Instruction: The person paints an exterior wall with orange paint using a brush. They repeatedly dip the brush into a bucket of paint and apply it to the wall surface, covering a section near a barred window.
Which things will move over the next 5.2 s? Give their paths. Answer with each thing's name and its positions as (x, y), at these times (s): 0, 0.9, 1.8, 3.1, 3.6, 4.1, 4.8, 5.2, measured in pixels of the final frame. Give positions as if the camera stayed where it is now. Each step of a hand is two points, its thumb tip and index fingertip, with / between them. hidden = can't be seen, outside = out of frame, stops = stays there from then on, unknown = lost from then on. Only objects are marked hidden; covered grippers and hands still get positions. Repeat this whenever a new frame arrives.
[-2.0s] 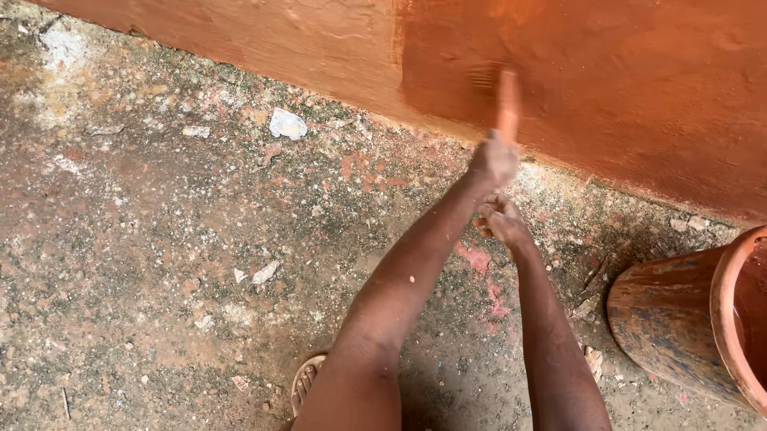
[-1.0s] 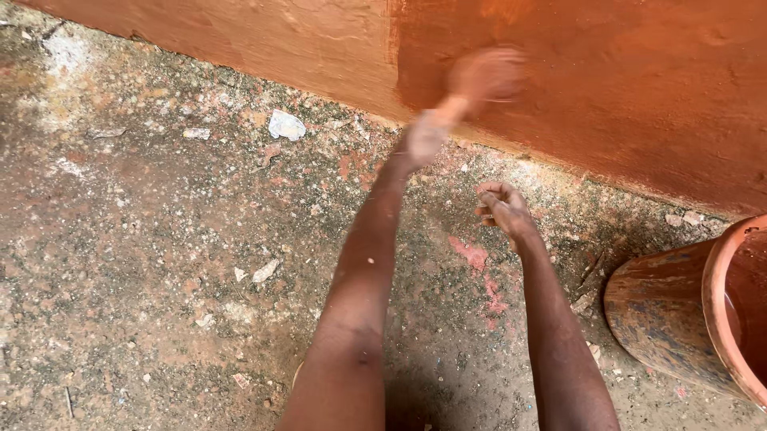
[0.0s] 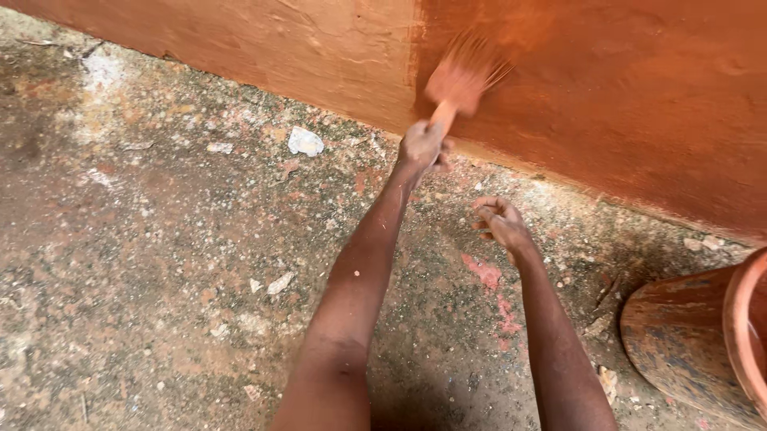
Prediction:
paint-covered brush with orange handle: (453, 96) (510, 70) (609, 120) outside outside outside outside (686, 126)
left hand: (446, 113)/(446, 119) (516, 101)/(517, 116) (626, 214)/(613, 182) (677, 136)/(664, 136) (702, 169)/(678, 182) (681, 159)/(661, 171) (598, 104)/(561, 103) (601, 101)/(563, 99)
right hand: (473, 203)/(471, 201) (529, 193)/(534, 184) (616, 173)/(626, 151) outside (747, 244)/outside outside outside (670, 184)/(694, 158)

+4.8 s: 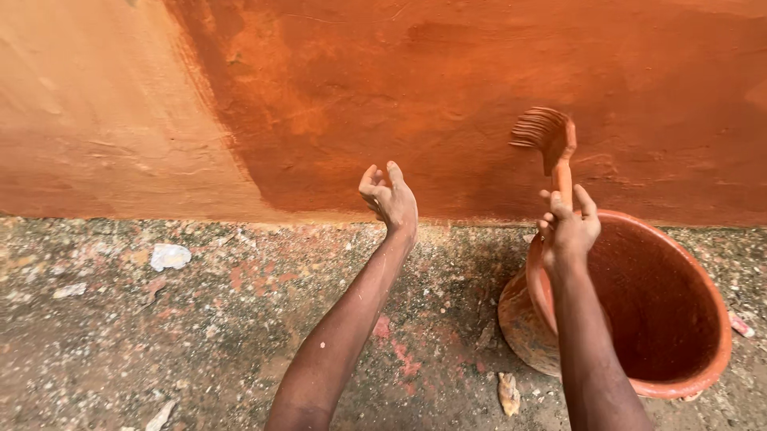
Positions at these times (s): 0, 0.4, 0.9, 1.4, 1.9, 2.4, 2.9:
paint-covered brush with orange handle: (560, 156) (458, 161) (544, 168) (536, 154) (445, 169) (556, 155) (536, 151)
left hand: (393, 162)/(372, 166) (392, 159)/(370, 164) (387, 159)/(368, 163) (390, 160)/(371, 164) (386, 157)/(362, 161) (404, 155)/(386, 154) (427, 150)/(448, 174)
right hand: (555, 193)/(575, 181) (465, 205)/(477, 181) (519, 199)/(542, 188) (535, 208)/(545, 183) (462, 210)/(465, 180) (525, 196)/(549, 179) (524, 204)/(540, 177)

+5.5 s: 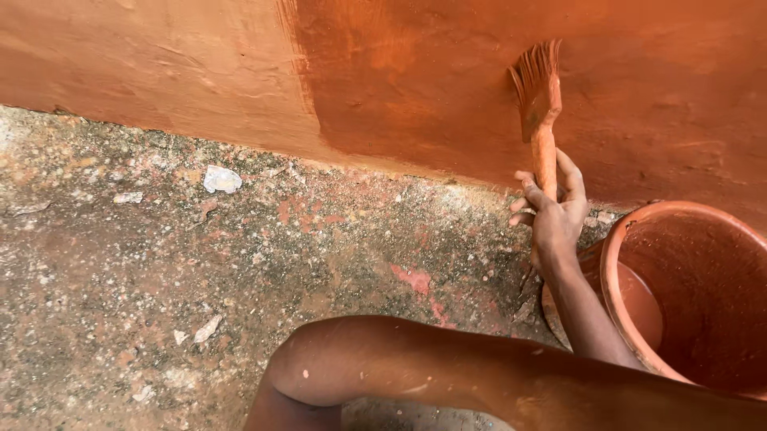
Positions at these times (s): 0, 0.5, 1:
paint-covered brush with orange handle: (541, 117) (576, 128) (611, 119)
right hand: (534, 186)/(555, 147) (540, 179)/(572, 156) (593, 179)/(619, 153)

